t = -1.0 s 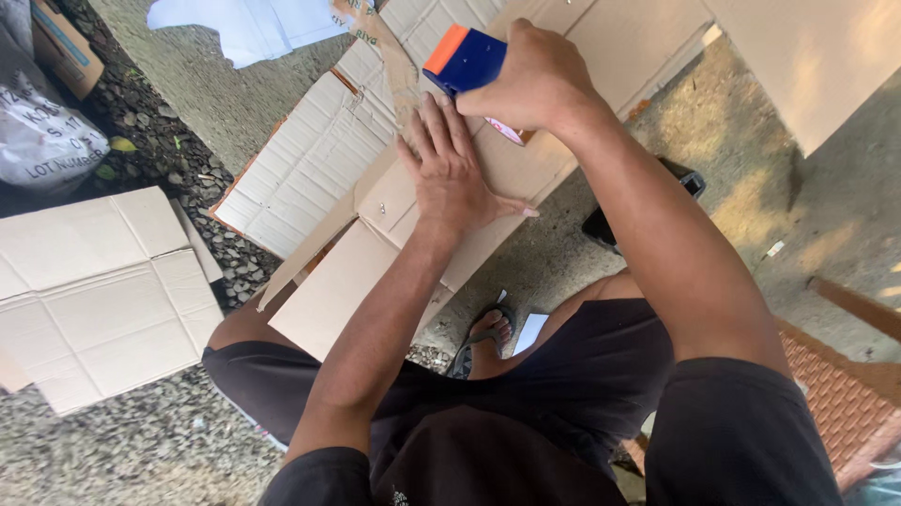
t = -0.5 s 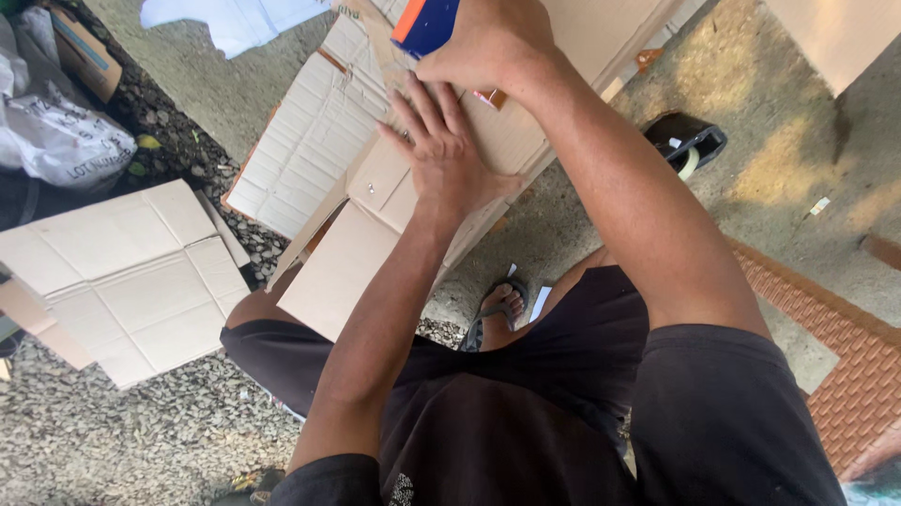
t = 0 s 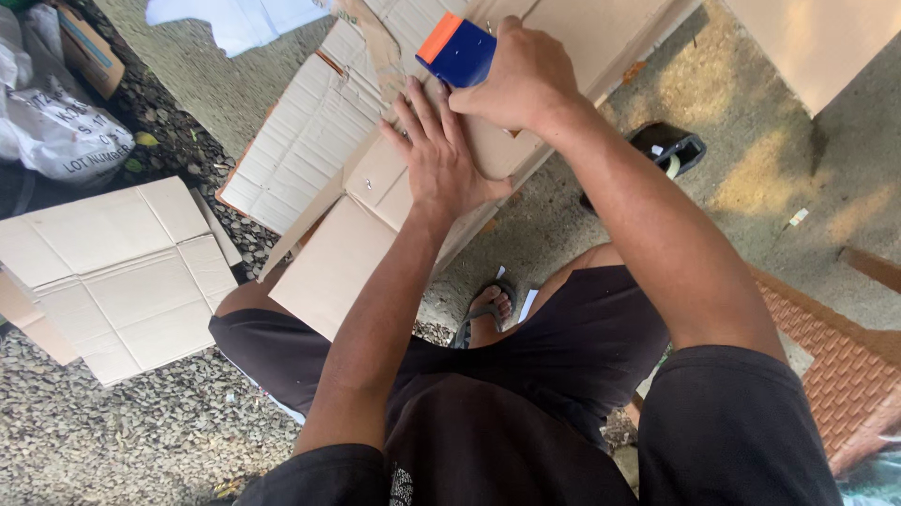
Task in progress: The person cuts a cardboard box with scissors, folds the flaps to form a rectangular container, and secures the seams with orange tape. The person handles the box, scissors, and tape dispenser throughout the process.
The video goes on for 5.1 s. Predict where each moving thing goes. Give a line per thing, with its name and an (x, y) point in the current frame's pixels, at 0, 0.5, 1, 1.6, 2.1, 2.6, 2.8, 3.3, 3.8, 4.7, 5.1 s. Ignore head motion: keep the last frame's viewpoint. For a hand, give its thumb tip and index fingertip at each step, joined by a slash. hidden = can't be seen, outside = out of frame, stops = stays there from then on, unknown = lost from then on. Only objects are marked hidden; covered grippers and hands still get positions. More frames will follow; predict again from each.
blue and orange tape dispenser: (462, 56) (551, 161) (583, 209) (556, 188) (559, 187) (588, 224) (580, 212) (557, 182) (569, 204) (566, 259) (485, 361)
long brown cardboard box: (479, 141) (490, 113) (509, 115) (507, 102) (508, 106) (505, 102) (504, 100) (495, 103) (497, 97) (450, 157) (450, 157)
left hand: (514, 191)/(435, 91) (512, 184)/(432, 93) (497, 190)/(424, 102) (495, 186)/(419, 100) (504, 174)/(538, 127) (508, 173)/(538, 131) (509, 177)/(536, 134) (498, 211)/(523, 157) (496, 218)/(520, 165) (467, 308)/(488, 287) (222, 254)/(236, 244)
right hand: (463, 99)/(506, 46) (548, 202)/(590, 168) (580, 248)/(611, 218) (550, 225)/(578, 195) (555, 224)/(583, 195) (583, 259)/(616, 222) (574, 253)/(608, 220) (548, 217)/(583, 189) (560, 227)/(587, 222) (543, 290)/(589, 285) (469, 381)/(494, 379)

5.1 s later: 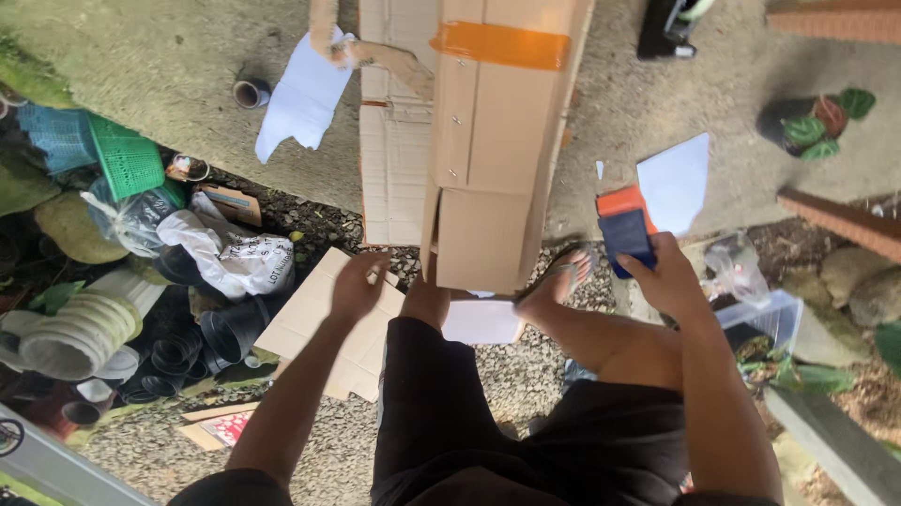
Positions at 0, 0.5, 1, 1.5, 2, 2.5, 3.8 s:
blue and orange tape dispenser: (626, 231) (605, 182) (619, 167) stops
long brown cardboard box: (500, 105) (500, 105) (496, 161) (491, 158) (481, 135) (491, 92) (492, 84)
left hand: (386, 265)/(389, 254) (378, 235)/(381, 226) (395, 209)/(408, 186) (429, 179)/(400, 139) (414, 175)/(436, 144) (425, 169)/(450, 142) (331, 171)/(319, 162)
right hand: (622, 256)/(645, 243) (590, 207)/(607, 196) (557, 207)/(580, 178) (548, 169)/(571, 139) (549, 184)/(552, 152) (548, 180)/(554, 144) (573, 202)/(582, 193)

